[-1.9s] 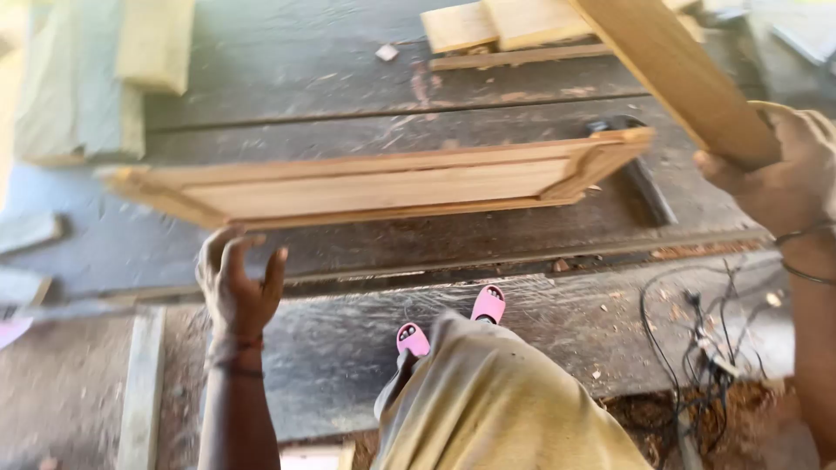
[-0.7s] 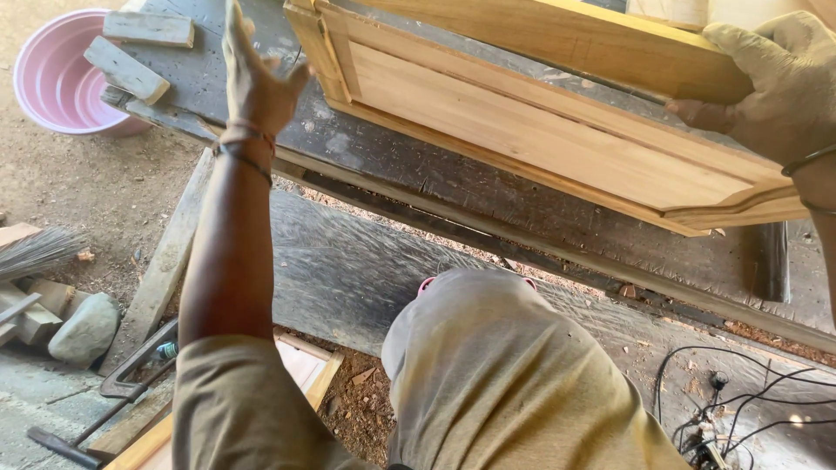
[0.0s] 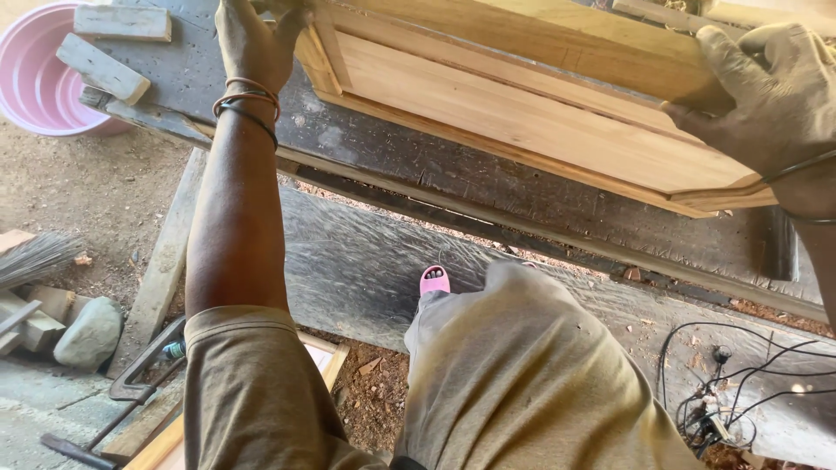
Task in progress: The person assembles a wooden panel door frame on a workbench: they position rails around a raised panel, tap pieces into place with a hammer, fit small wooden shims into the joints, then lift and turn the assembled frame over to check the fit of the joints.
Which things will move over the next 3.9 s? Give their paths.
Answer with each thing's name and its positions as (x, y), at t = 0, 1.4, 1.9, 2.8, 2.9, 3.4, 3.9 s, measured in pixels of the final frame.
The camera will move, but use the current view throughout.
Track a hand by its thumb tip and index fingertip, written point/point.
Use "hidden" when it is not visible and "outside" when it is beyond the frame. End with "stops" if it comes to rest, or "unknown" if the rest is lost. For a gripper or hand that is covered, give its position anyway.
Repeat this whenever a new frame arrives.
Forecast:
long wooden rail: (522, 37) (643, 105) (651, 103) (653, 105) (645, 114) (648, 140) (731, 126)
left hand: (307, 14)/outside outside outside outside outside (597, 152)/(637, 54) (786, 215)/outside
right hand: (673, 111)/(715, 50) (660, 147)/(695, 94) (699, 154)/(731, 109) (706, 160)/(741, 117) (691, 163)/(731, 118) (661, 166)/(714, 117) (766, 293)/(823, 284)

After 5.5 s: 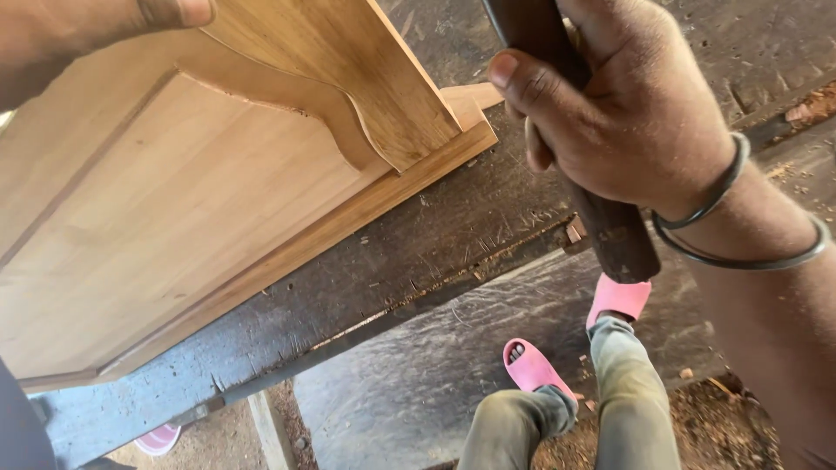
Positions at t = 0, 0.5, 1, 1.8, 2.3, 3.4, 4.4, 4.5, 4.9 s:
long wooden rail: hidden hidden hidden (152, 278) (148, 296) (150, 301) (150, 295) (153, 296) (140, 316)
claw hammer: (562, 91) (548, 75) (534, 85) outside (402, 91) (381, 131) (371, 134) (364, 135) (291, 62)
right hand: (504, 60)/outside (496, 49)/outside (496, 46)/outside (589, 92)/outside (481, 162)/(364, 51) (447, 165)/(369, 82) (445, 167)/(369, 81) (444, 186)/(351, 101) (376, 155)/(260, 23)

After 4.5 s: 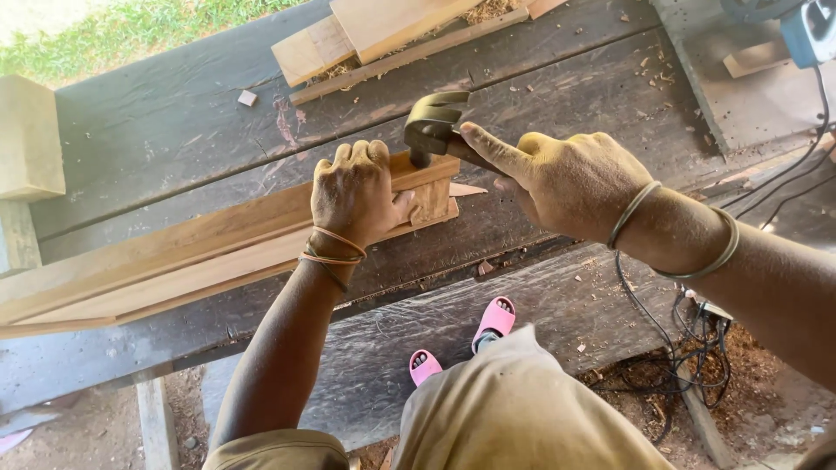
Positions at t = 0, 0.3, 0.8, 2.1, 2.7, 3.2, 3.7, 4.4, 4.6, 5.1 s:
long wooden rail: (216, 232) (192, 250) (202, 239) (256, 210) (256, 210) (256, 210) (245, 180) (246, 215) (261, 214) (299, 199)
claw hammer: (464, 144) (480, 91) (598, 106) (557, 189) (571, 178) hidden hidden outside outside (94, 288)
small wooden shim: (466, 189) (466, 189) (466, 189) (500, 166) (434, 264) (24, 403) outside outside outside outside
left hand: (410, 195)/(376, 164) (408, 203)/(374, 172) (343, 219)/(272, 185) (481, 249)/(465, 234) (460, 275)/(449, 289) (42, 373)/(62, 379) (44, 259)/(70, 253) (16, 293)/(59, 299) (41, 286)/(76, 293) (59, 266)/(30, 271)
right hand: (505, 187)/(470, 121) (502, 152)/(488, 69) (581, 129)/(590, 128) (501, 200)/(507, 198) (559, 192)/(577, 171) unknown

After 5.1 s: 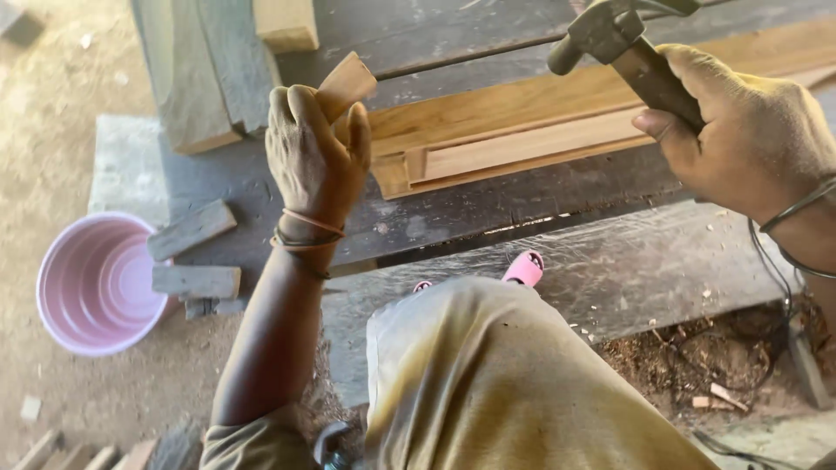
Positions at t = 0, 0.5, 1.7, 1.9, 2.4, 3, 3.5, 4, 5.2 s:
long wooden rail: (581, 91) (643, 71) (621, 72) (623, 73) (565, 87) (595, 72) (579, 89) (606, 89) outside
wooden panel door frame: (575, 136) (575, 136) (575, 136) (575, 136) (575, 136) (575, 136) (575, 136) (575, 136) (550, 118)
claw hammer: (643, 72) (670, 76) (571, 84) (614, 59) (730, 23) (718, 53) outside outside (709, 402)
small wooden shim: (344, 86) (478, 91) (466, 101) (469, 95) (533, 84) (525, 87) (618, 80) (632, 71) (485, 20)
left hand: (360, 105)/(319, 106) (466, 111)/(446, 80) (461, 120)/(446, 93) (465, 113)/(452, 87) (541, 99)/(525, 75) (539, 104)/(526, 84) (625, 89)/(610, 67) (634, 87)/(617, 67) (489, 43)/(462, 16)
right hand: (629, 117)/(649, 52) (650, 125)/(674, 66) (570, 128)/(574, 54) (591, 118)/(604, 39) (684, 89)/(698, 21) (636, 119)/(654, 47) (835, 53)/outside (735, 100)/(768, 27) (694, 421)/(691, 426)

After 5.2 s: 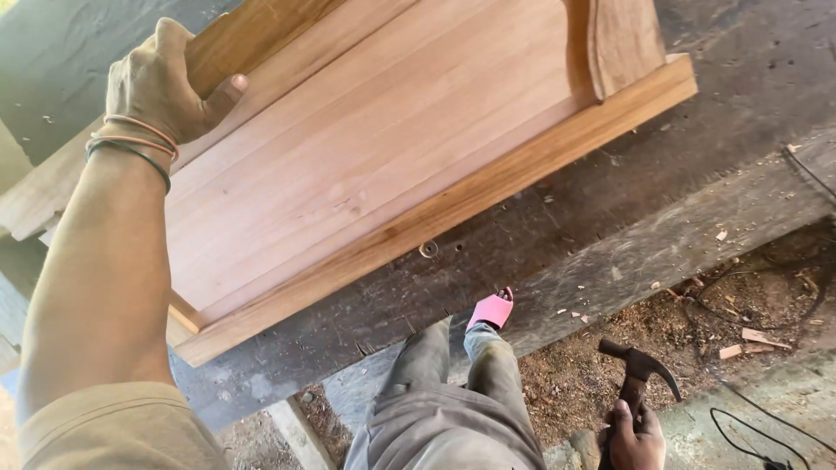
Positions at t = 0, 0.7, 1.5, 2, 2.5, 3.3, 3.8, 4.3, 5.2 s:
long wooden rail: (229, 52) (234, 55) (308, 8) (308, 8) (298, 51) (287, 51) (287, 48) (282, 46) (212, 20)
wooden panel door frame: (372, 150) (357, 145) (364, 121) (364, 121) (359, 161) (359, 156) (359, 156) (363, 153) (330, 129)
claw hammer: (632, 389) (692, 312) (743, 36) outside stops
small wooden shim: (216, 46) (244, 60) (200, 67) (223, 71) (280, 88) (287, 78) (287, 78) (285, 76) (266, 106)
left hand: (239, 84)/(182, 55) (237, 58)/(226, 59) (204, 82)/(199, 79) (244, 81)/(223, 79) (304, 137)/(267, 94) (308, 127)/(273, 87) (308, 126)/(273, 85) (307, 125)/(270, 85) (250, 107)/(212, 81)
right hand: (621, 401)/(621, 400) (680, 307)/(709, 304) (718, 72)/(745, 59) outside (353, 91)/(342, 60) (361, 90)/(355, 53) (365, 87)/(351, 46) (362, 86)/(348, 42) (355, 70)/outside

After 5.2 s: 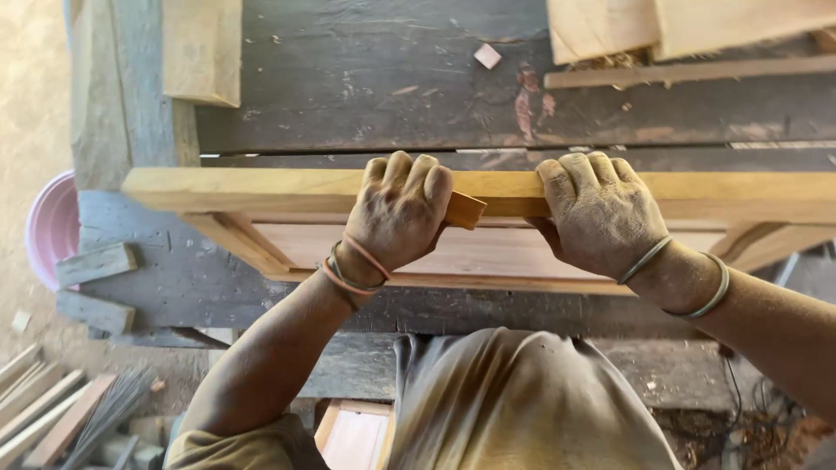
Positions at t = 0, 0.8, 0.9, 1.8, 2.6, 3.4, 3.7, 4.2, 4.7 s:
long wooden rail: (503, 193) (449, 331) (448, 347) (615, 338) (588, 381) (565, 443) outside outside outside
wooden panel door frame: (496, 252) (504, 312) (505, 326) (537, 318) (519, 333) (500, 350) (484, 348) stops
claw hammer: (788, 268) (788, 268) (788, 268) (788, 268) (800, 277) outside outside (493, 406) (517, 430)
small wooden shim: (462, 210) (464, 321) (461, 340) (537, 286) (659, 293) (557, 353) (411, 385) (409, 381) (390, 380)
left hand: (446, 198)/(442, 179) (440, 294)/(435, 293) (439, 294)/(434, 295) (547, 304)/(531, 275) (690, 303)/(644, 265) (548, 363)/(540, 347) (407, 389)/(389, 388) (396, 388)/(385, 378) (368, 380)/(360, 378)
right hand: (529, 217)/(547, 169) (519, 228)/(557, 166) (517, 218)/(556, 162) (694, 376)/(736, 371) (707, 271)/(738, 257) outside outside outside/(522, 442) outside/(519, 467)

